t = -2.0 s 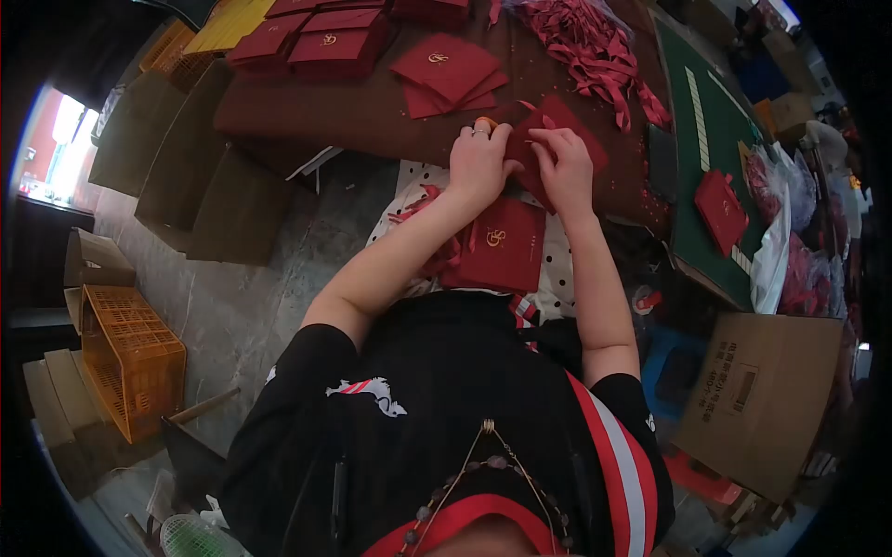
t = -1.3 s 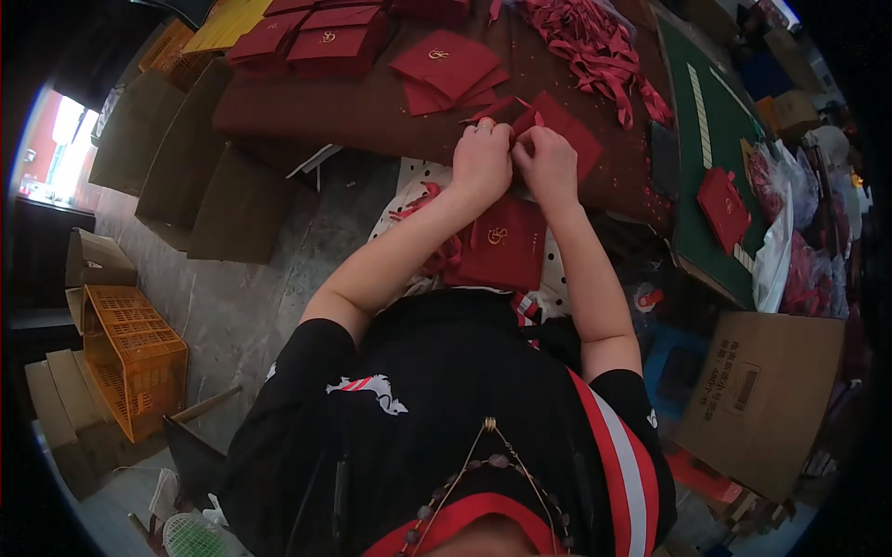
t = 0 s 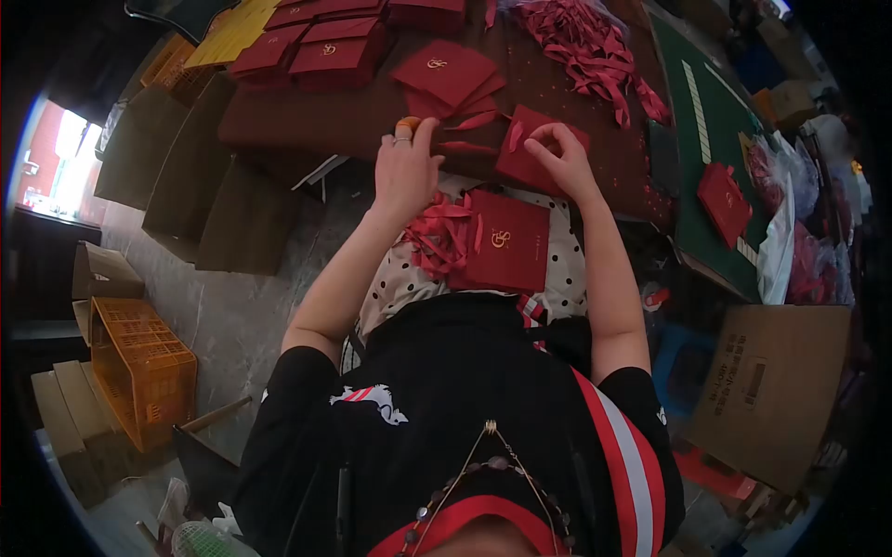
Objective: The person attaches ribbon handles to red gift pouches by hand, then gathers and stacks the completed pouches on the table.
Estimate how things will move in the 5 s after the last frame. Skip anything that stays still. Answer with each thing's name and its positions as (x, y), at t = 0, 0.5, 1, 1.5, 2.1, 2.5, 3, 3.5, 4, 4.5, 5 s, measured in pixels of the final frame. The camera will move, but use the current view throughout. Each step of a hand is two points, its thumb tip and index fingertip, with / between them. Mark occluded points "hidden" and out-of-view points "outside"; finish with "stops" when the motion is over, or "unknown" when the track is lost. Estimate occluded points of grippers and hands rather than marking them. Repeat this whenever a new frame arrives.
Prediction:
red gift pouch with gold logo: (541, 150) (550, 158) (527, 151) (510, 154) (517, 157) (511, 162) (515, 168) (519, 175) (518, 176) (527, 177) (533, 184)
red ribbon handle: (471, 136) (469, 125) (439, 145) (413, 162) (423, 160) hidden hidden hidden hidden hidden hidden
red ribbon handle: hidden (610, 109) (604, 154) (632, 172) (610, 166) (600, 162) (598, 160) (601, 161) stops
left hand: (436, 159)/(432, 121) (502, 173)/(515, 158) (507, 104)/(502, 82) (497, 166)/(483, 145) (505, 162)/(477, 123) (498, 155)/(484, 132) (502, 164)/(498, 134) (505, 166)/(501, 135) (506, 170)/(500, 138) (508, 168)/(502, 137) (513, 174)/(509, 138)
right hand: (523, 147)/(535, 135) (617, 130)/(618, 124) (627, 155)/(627, 144) (582, 155)/(588, 145) (538, 140)/(539, 134) (513, 139)/(518, 136) (515, 146)/(520, 141) (517, 149)/(522, 146) (518, 148)/(524, 146) (520, 145)/(518, 137) (526, 150)/(526, 134)

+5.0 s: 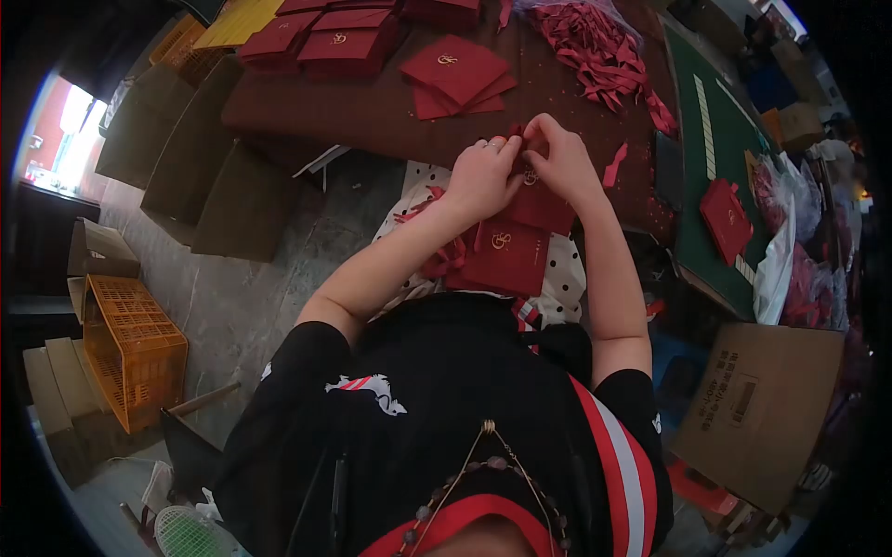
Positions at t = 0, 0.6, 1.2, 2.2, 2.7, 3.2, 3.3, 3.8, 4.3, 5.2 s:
red gift pouch with gold logo: (537, 188) (534, 190) (539, 182) (558, 166) (559, 161) (557, 146) (555, 146) (550, 150) (554, 153) (543, 151)
red ribbon handle: hidden hidden hidden (500, 113) (500, 106) (492, 96) (491, 97) (481, 102) (483, 104) (486, 118)
red ribbon handle: (613, 167) (608, 166) (615, 172) (572, 151) (580, 136) (546, 132) (544, 132) (536, 135) stops
left hand: (517, 177)/(516, 140) (512, 175)/(507, 152) (514, 144)/(518, 134) (532, 193)/(523, 157) (530, 188)/(521, 147) (520, 179)/(504, 141) (515, 180)/(503, 144) (510, 175)/(507, 153) (504, 174)/(508, 158) (507, 166)/(508, 156)
right hand: (532, 154)/(532, 137) (519, 147)/(517, 136) (523, 161)/(540, 137) (606, 193)/(615, 179) (630, 149)/(626, 140) (533, 160)/(532, 154) (530, 161)/(532, 156) (522, 166)/(529, 163) (516, 169)/(522, 166) (527, 176)/(547, 140)

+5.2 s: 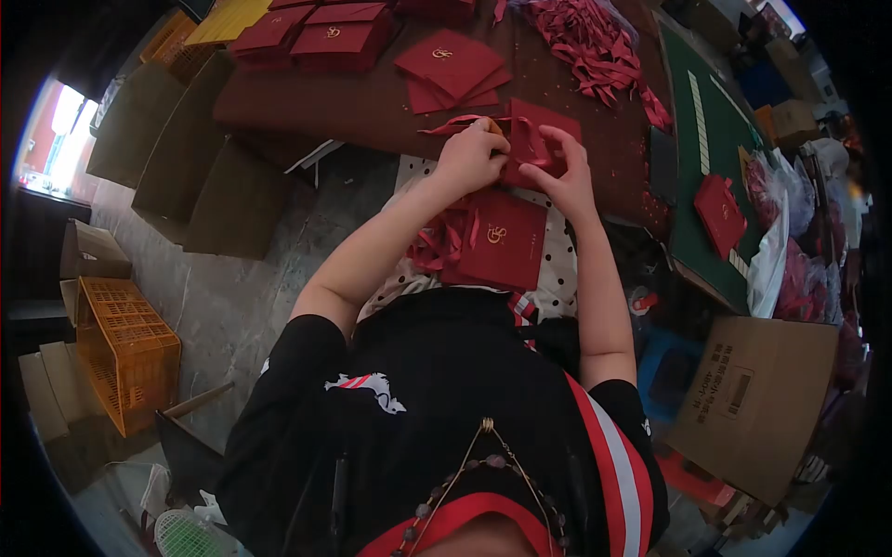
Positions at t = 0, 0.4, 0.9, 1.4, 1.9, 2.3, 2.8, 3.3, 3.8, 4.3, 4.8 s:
red gift pouch with gold logo: (541, 145) (551, 151) (487, 234) (495, 246) stops
red gift pouch with gold logo: (450, 63) (450, 63) (450, 63) (452, 60) (505, 136) (509, 150) (509, 163) (521, 173) (531, 174) (542, 171) (541, 153)
red ribbon handle: (530, 136) (471, 145) (452, 173) (445, 208) hidden hidden hidden hidden hidden hidden hidden
red ribbon handle: hidden hidden hidden hidden (589, 84) (588, 109) (594, 133) (593, 148) (600, 152) (598, 181) (564, 138)
left hand: (503, 160)/(504, 150) (439, 147)/(437, 144) (478, 253)/(494, 235) (485, 107)/(463, 66) (523, 162)/(516, 137) (500, 148)/(472, 121) (497, 155)/(487, 127) (508, 170)/(505, 135) (501, 143)/(502, 136) (501, 154)/(490, 131) (513, 167)/(501, 137)
right hand: (524, 170)/(543, 135) (521, 180)/(563, 131) (498, 286)/(511, 215) (578, 112)/(581, 100) (575, 100)/(571, 94) (531, 131)/(527, 118) (515, 142)/(522, 142) (519, 148)/(520, 146) (518, 156)/(524, 145) (518, 156)/(528, 139) (606, 187)/(614, 183)

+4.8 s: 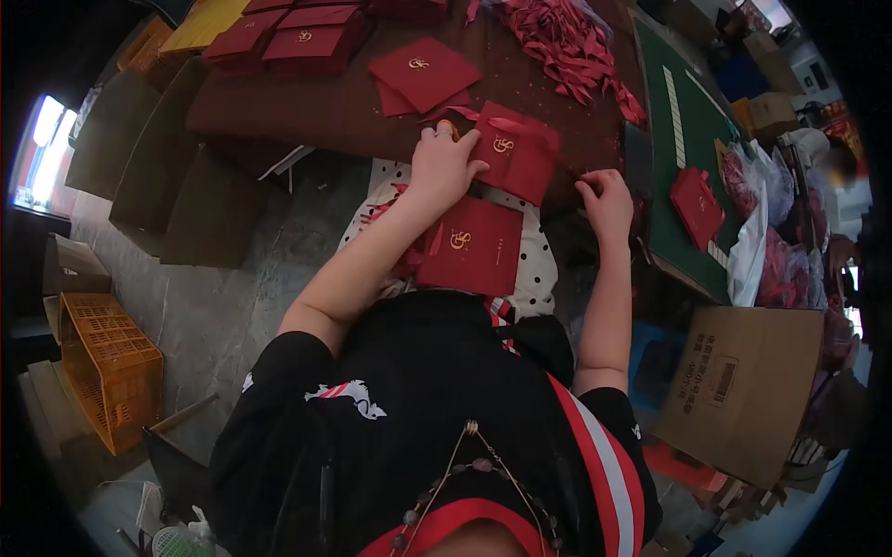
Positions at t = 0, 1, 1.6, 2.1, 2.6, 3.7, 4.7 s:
red ribbon handle: (537, 136) (514, 114) (506, 118) (508, 121) (506, 127) (509, 127) (504, 119)
left hand: (485, 167)/(473, 137) (474, 150)/(461, 135) (471, 161)/(470, 141) (474, 165)/(472, 144) (477, 176)/(472, 156) (471, 169)/(466, 154) (472, 163)/(475, 147)
right hand: (580, 184)/(588, 180) (494, 151)/(494, 141) (481, 155)/(485, 151) (485, 157)/(490, 154) (488, 156)/(493, 154) (488, 166)/(494, 165) (486, 156)/(496, 145)

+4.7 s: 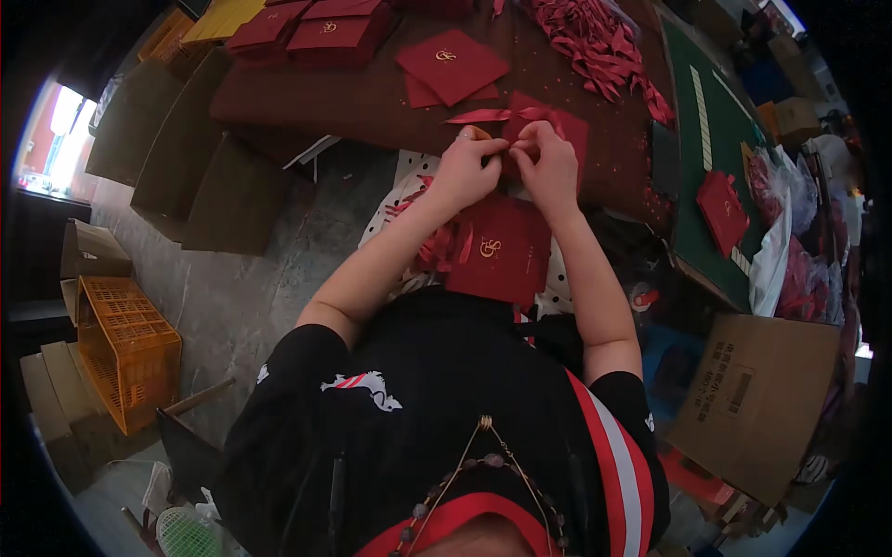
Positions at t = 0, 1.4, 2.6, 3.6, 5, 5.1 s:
red gift pouch with gold logo: (546, 142) (544, 141) (531, 145) (523, 161) (528, 171) (531, 171)
red ribbon handle: (532, 114) (471, 120) hidden (478, 91) (473, 102) (472, 101)
red ribbon handle: hidden (599, 80) (611, 182) stops
left hand: (499, 157)/(503, 141) (498, 172)/(522, 150) (508, 150)/(484, 112) (512, 150)/(495, 120) (512, 160)/(510, 126) (509, 158)/(508, 127)
right hand: (514, 151)/(524, 140) (593, 91)/(592, 82) (608, 125)/(616, 120) (527, 131)/(532, 129) (517, 136)/(525, 134) (520, 137)/(528, 132)

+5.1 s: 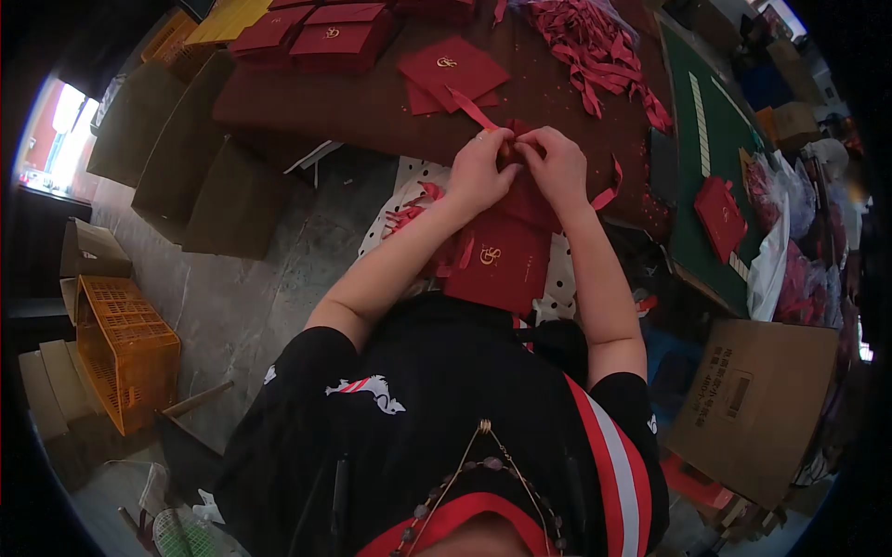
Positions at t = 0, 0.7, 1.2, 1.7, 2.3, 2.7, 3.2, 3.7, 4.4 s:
red gift pouch with gold logo: (530, 178) (537, 184) (545, 180) (545, 177) (546, 162) (549, 163) (557, 161) (550, 156) (550, 154)
red ribbon handle: (472, 109) (466, 101) (490, 111) (496, 106) (502, 96) (509, 96) (530, 100) (514, 99) (507, 103)
red ribbon handle: (610, 191) (617, 180) (524, 146) (558, 155) (524, 145) (552, 142) (554, 139) (543, 135) (536, 130)
left hand: (508, 165)/(507, 134) (496, 142)/(495, 138) (519, 189)/(513, 155) (521, 186)/(512, 151) (470, 152)/(466, 148) (513, 178)/(500, 152) (511, 171)/(513, 147) (507, 164)/(504, 152) (498, 165)/(502, 150)
right hand: (520, 145)/(527, 140) (527, 163)/(536, 143) (546, 153)/(559, 134) (603, 144)/(608, 149) (535, 161)/(535, 154) (582, 140)/(585, 133) (531, 163)/(533, 157) (518, 164)/(522, 161) (513, 164)/(521, 143)

